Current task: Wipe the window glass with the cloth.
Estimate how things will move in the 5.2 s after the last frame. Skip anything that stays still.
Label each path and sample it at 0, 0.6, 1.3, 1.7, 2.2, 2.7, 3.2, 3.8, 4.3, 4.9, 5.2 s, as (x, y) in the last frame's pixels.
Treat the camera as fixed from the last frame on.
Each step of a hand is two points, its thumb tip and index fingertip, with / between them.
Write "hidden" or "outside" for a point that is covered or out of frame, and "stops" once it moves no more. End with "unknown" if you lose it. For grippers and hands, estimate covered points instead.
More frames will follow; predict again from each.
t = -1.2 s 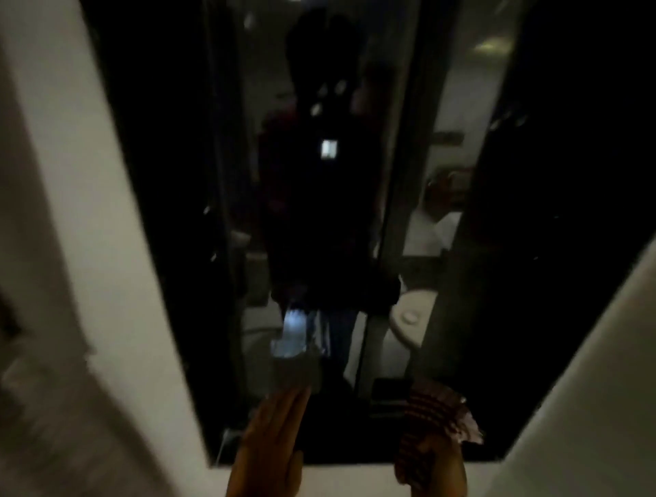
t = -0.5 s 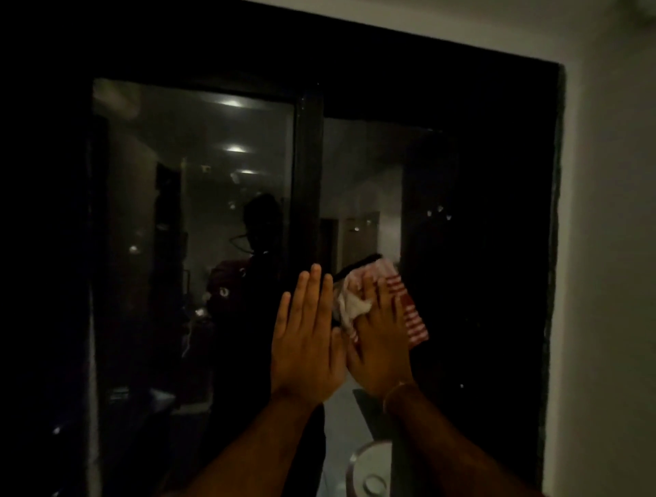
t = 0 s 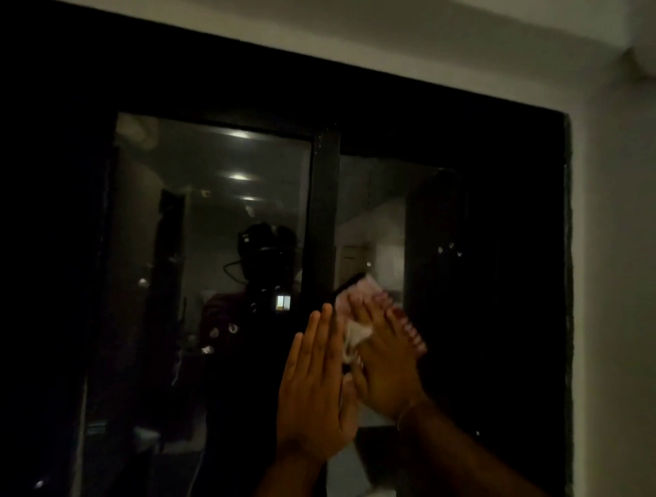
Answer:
red and white striped cloth: (375, 316) (444, 207) (442, 321) (384, 235) (387, 471) (379, 238) (248, 268) (244, 167) outside (166, 203) (246, 173)
left hand: (346, 372)/(334, 316) (346, 370)/(332, 314) (347, 371)/(334, 313) (347, 372)/(329, 317) (344, 377)/(330, 317) (153, 301)/(106, 234) (27, 299)/outside (24, 305)/outside (15, 309)/outside (5, 312)/outside (6, 314)/outside
right hand: (345, 342)/(344, 300) (420, 208)/(432, 189) (407, 338)/(422, 297) (357, 266)/(364, 230) outside/(357, 457) (363, 242)/(372, 231) (190, 310)/(224, 249) (210, 197)/(226, 155) outside (147, 240)/(133, 192) (215, 212)/(216, 159)

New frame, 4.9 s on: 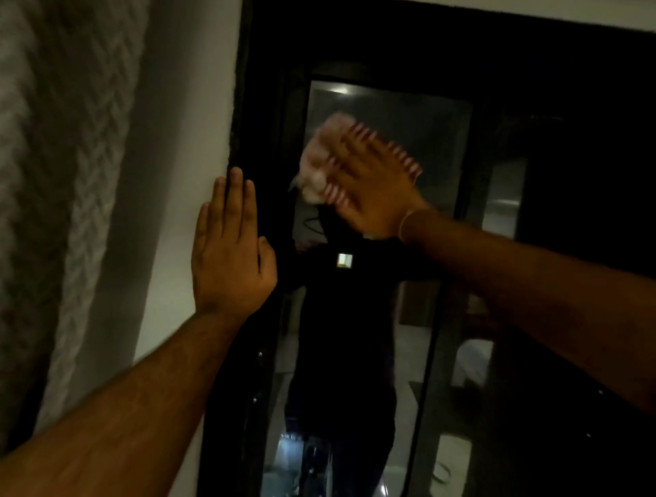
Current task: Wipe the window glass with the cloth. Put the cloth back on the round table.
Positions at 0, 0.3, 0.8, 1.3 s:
red and white striped cloth: (348, 160) (416, 133) (322, 388) outside
left hand: (257, 237)/(237, 177) (258, 238)/(240, 178) (260, 240)/(242, 181) outside
right hand: (333, 191)/(323, 150) (384, 169)/(389, 121) (325, 411)/(293, 379) outside

